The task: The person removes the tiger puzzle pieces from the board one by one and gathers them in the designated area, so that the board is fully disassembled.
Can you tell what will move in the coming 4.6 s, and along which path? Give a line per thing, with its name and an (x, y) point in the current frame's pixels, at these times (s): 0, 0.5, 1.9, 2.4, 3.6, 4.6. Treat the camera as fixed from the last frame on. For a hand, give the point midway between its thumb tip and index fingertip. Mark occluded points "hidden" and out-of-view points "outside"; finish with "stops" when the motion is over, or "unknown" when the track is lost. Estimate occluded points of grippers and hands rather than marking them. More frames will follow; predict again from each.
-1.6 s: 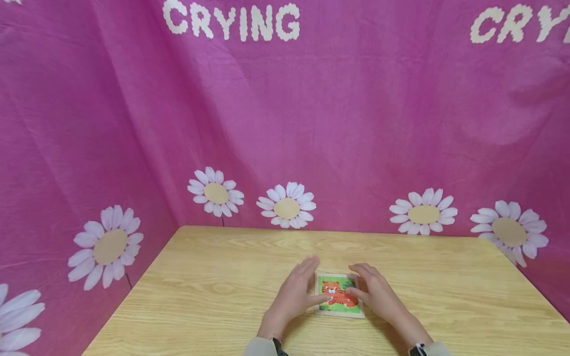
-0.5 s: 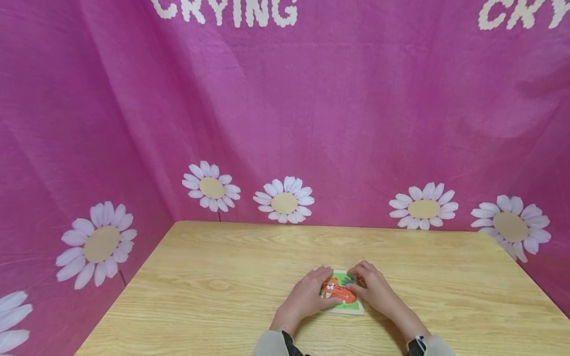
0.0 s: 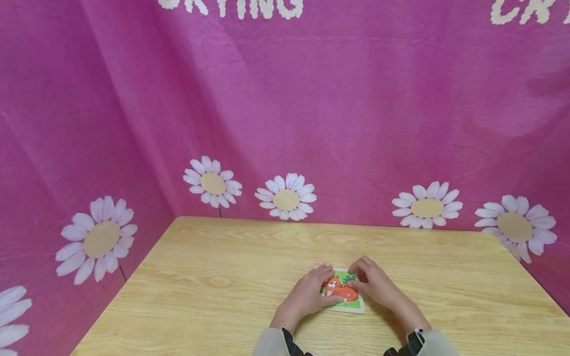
right hand: (347, 274) (348, 273) (349, 272) (347, 272) (352, 269) (360, 269)

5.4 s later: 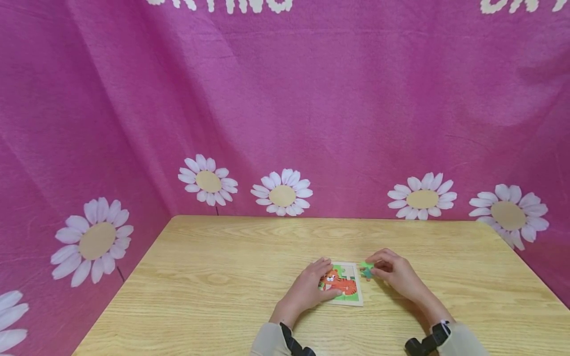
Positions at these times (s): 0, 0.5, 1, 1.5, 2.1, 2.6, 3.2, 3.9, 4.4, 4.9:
right hand: (367, 263) (372, 264) (373, 264) (374, 264) (373, 264) (372, 264) (370, 264) (352, 273) (347, 277) (348, 277)

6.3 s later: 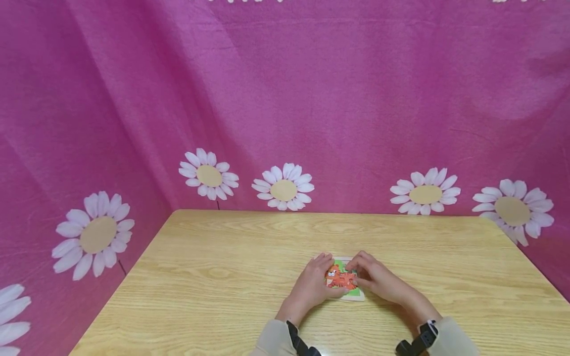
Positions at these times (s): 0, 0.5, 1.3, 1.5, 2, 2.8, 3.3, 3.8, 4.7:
orange tiger-back edge puzzle piece: (351, 277) (350, 277) (351, 277) (351, 277) (352, 275) (367, 273) (379, 271) (391, 269) (394, 268)
right hand: (349, 272) (351, 268) (352, 267) (352, 267) (354, 265) (368, 262) (380, 260) (390, 259) (395, 259)

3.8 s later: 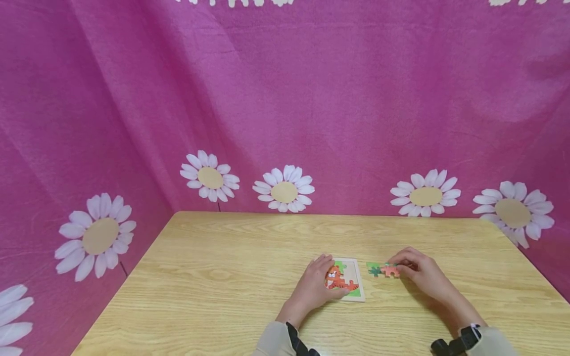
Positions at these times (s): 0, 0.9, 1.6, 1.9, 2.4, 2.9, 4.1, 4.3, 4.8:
right hand: (391, 261) (395, 261) (394, 261) (392, 261) (391, 261) (384, 261) (349, 284) stops

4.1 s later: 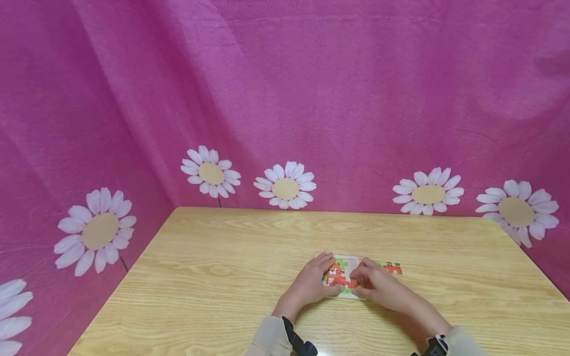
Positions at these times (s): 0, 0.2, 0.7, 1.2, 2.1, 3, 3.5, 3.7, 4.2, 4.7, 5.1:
orange and green corner puzzle piece: (353, 286) (353, 285) (353, 284) (354, 285) (357, 284) (379, 279) (393, 276) (397, 275) (406, 273) (411, 272) (414, 271)
right hand: (351, 282) (351, 281) (352, 280) (355, 278) (357, 274) (380, 269) (394, 267) (397, 266) (405, 264) (410, 262) (412, 260)

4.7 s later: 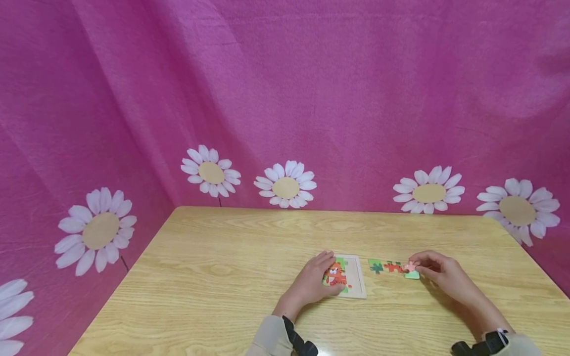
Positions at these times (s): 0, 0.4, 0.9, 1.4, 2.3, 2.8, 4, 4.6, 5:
right hand: (410, 261) (413, 259) (415, 260) (414, 259) (414, 259) (413, 259) (413, 259) (403, 257) (386, 258)

